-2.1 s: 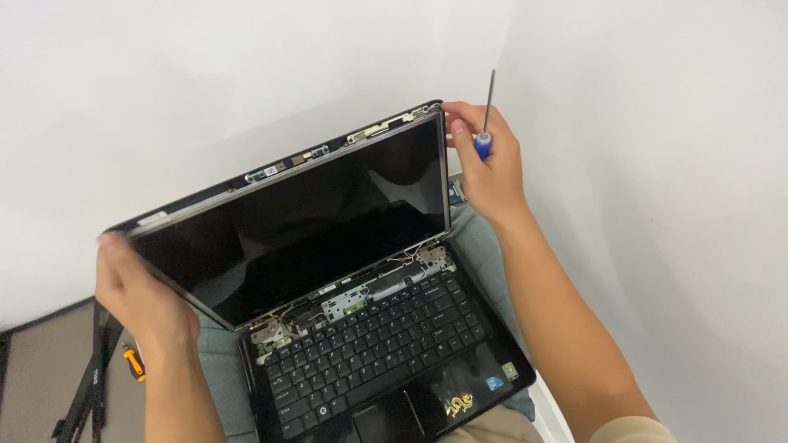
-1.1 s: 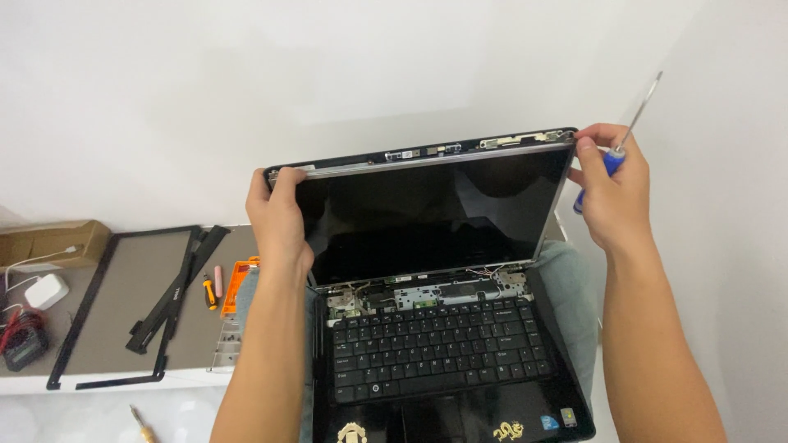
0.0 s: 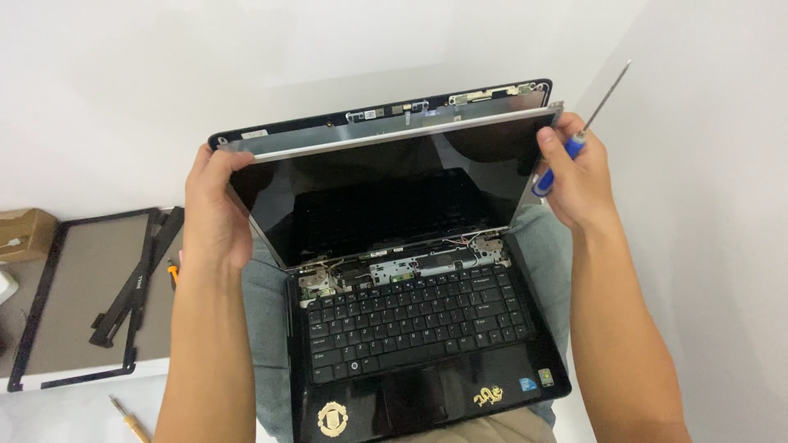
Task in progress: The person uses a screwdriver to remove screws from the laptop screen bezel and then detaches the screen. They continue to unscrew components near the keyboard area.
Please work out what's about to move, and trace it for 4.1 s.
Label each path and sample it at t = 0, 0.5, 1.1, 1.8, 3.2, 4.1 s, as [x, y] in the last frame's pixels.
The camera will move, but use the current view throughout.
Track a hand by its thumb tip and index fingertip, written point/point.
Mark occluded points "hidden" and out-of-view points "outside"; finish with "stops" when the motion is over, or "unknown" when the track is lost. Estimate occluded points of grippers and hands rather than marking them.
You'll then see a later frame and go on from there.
blue-handled screwdriver: [576, 143] [579, 148] [582, 152] [584, 152] [564, 181] [568, 181]
left hand: [247, 162]/[238, 152] [192, 132]/[233, 116] [214, 180]/[237, 157] [285, 230]/[278, 208] [279, 237]/[271, 224] [279, 230]/[271, 214]
right hand: [546, 134]/[542, 126] [548, 132]/[549, 130] [554, 131]/[552, 131] [558, 133]/[554, 130] [550, 165]/[539, 167] [555, 168]/[544, 170]

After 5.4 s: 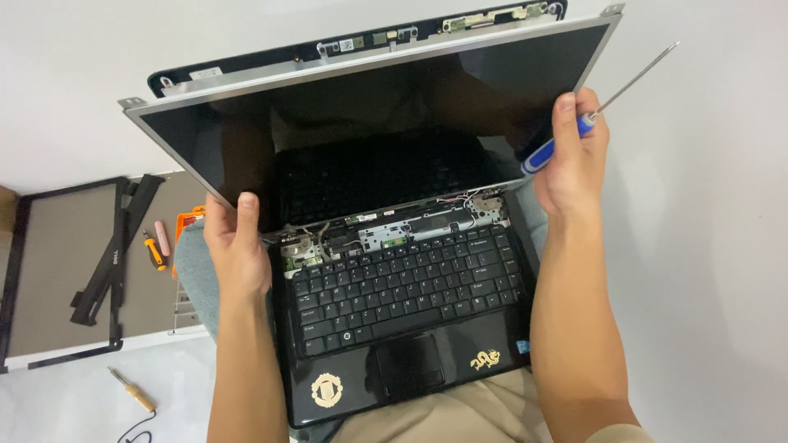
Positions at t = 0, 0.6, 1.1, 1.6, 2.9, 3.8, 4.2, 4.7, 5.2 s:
blue-handled screwdriver: [585, 122] [589, 120] [598, 131] [487, 226] [471, 225] [483, 231] [472, 241] [376, 278] [359, 270]
silver-edged LCD screen panel: [382, 138] [377, 137] [351, 155] [348, 150] [360, 165] [357, 154] [339, 140] [342, 141] [335, 145]
left hand: [246, 188]/[242, 170] [238, 206]/[237, 202] [199, 208]/[203, 194] [192, 208]/[196, 194] [227, 208]/[225, 199] [212, 206]/[212, 194] [179, 212]/[182, 196] [192, 212]/[195, 197] [190, 209]/[189, 197]
right hand: [572, 105]/[557, 110] [572, 102]/[559, 112] [571, 106]/[555, 110] [454, 213]/[450, 204] [451, 208]/[456, 210] [459, 209]/[454, 209] [447, 218]/[430, 213] [360, 276]/[357, 267] [350, 271]/[351, 260]

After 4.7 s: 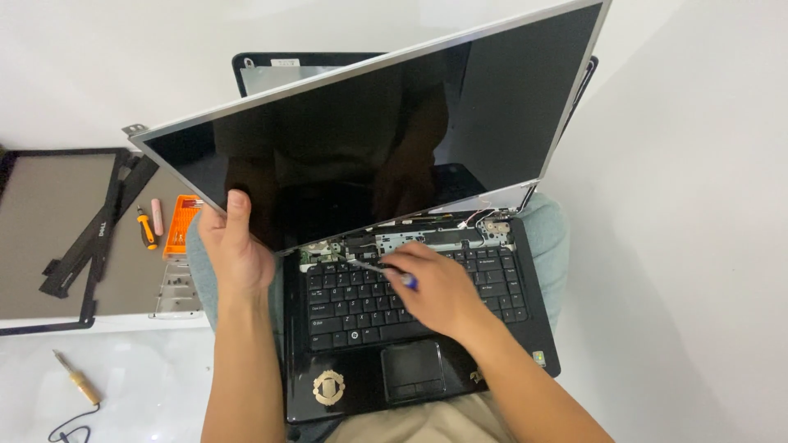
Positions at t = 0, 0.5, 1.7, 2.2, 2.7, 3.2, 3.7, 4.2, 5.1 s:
blue-handled screwdriver: [401, 277] [383, 268] [564, 186] [569, 182] [574, 177] [553, 170] [575, 179] [516, 324] [479, 274]
silver-edged LCD screen panel: [388, 141] [386, 144] [401, 146] [415, 147] [415, 145] [402, 142] [394, 150] [391, 149] [388, 156]
black laptop: [409, 281] [409, 281] [402, 285] [407, 285] [413, 283] [403, 288] [401, 298] stops
left hand: [232, 186]/[235, 172] [236, 183]/[234, 171] [265, 158]/[261, 157] [293, 152]/[250, 154] [286, 141]/[261, 142] [284, 124]/[287, 151] [289, 128]/[291, 154] [279, 147]/[287, 141] [275, 155]/[283, 144]
right hand: [388, 273]/[383, 265] [376, 267]/[375, 258] [542, 172]/[555, 148] [546, 160]/[551, 139] [552, 156]/[553, 137] [534, 150]/[539, 143] [559, 159]/[563, 145] [497, 322]/[505, 254] [433, 262]/[423, 296]

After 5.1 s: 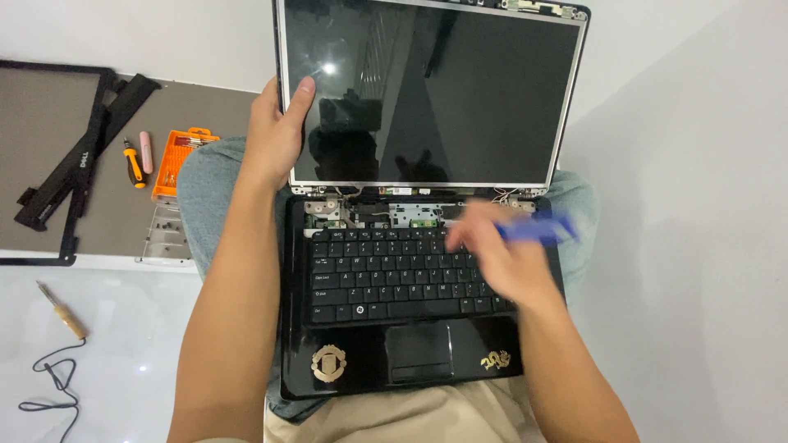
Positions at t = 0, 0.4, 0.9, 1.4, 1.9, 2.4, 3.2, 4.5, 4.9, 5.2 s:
blue-handled screwdriver: [517, 230] [439, 187] [430, 190] [401, 176] [411, 193] hidden hidden [413, 203] [431, 187] [434, 191]
left hand: [308, 80]/[313, 74] [315, 83]/[319, 75] [317, 85]/[321, 76] [317, 84]/[321, 83] [316, 82]/[323, 78] [315, 85]/[320, 81] [316, 87]/[321, 85] [315, 87]/[316, 90] [311, 88]/[302, 111] [313, 89]/[312, 98]
right hand: [470, 213]/[452, 250] [395, 187]/[406, 230] [389, 193]/[404, 232] [383, 189]/[399, 184] [384, 185]/[402, 191] [393, 210]/[393, 214] [352, 216]/[355, 236] [405, 159]/[398, 180] [426, 193]/[428, 179] [415, 193]/[407, 177]

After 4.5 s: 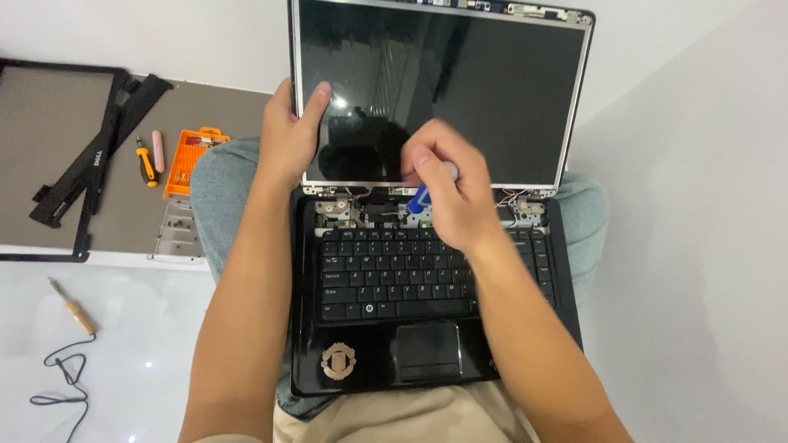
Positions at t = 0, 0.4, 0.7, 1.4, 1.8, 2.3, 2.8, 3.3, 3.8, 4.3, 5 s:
blue-handled screwdriver: [422, 198] [440, 182] [444, 185] [441, 194] [428, 184] [426, 197] [465, 194] [423, 191] [439, 193] [472, 192] [479, 197]
left hand: [325, 84]/[326, 87] [321, 85]/[312, 108] [323, 86]/[322, 95] [423, 213]/[438, 184] [419, 212]/[431, 184] [419, 218]/[422, 175] [446, 229]/[450, 196] [422, 223]/[432, 205] [403, 215]/[418, 207] [405, 220]/[419, 213] [409, 228]/[412, 226]
right hand: [415, 154]/[408, 175] [436, 188]/[438, 174] [426, 188]/[417, 172] [431, 201]/[425, 131] [432, 190]/[430, 153] [411, 212]/[418, 162] [427, 195]/[441, 136] [424, 205]/[414, 151] [429, 207]/[428, 183] [467, 202]/[462, 189] [478, 193]/[473, 187]

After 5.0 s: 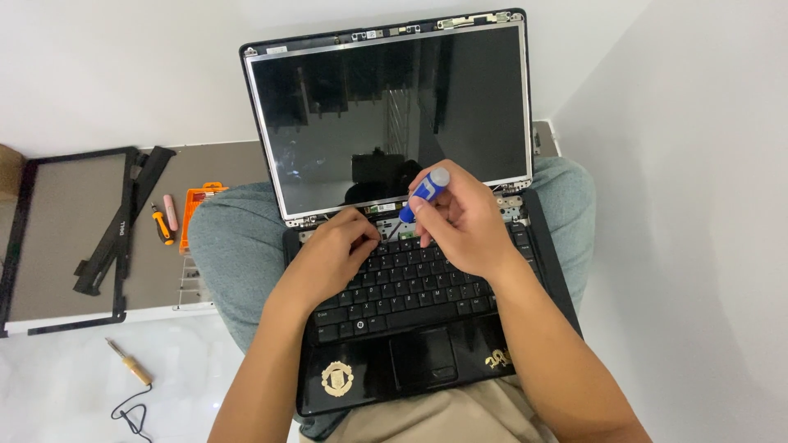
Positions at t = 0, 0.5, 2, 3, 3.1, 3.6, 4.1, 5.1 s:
blue-handled screwdriver: [416, 203] [415, 202] [445, 237] [445, 243] [443, 244] [445, 245] [455, 239] [464, 238]
right hand: [414, 200]/[408, 195] [415, 198]/[409, 195] [460, 234]/[461, 234] [458, 240]/[459, 239] [456, 243]/[456, 243] [455, 245]/[456, 243] [475, 236]/[478, 236] [482, 234]/[484, 235]

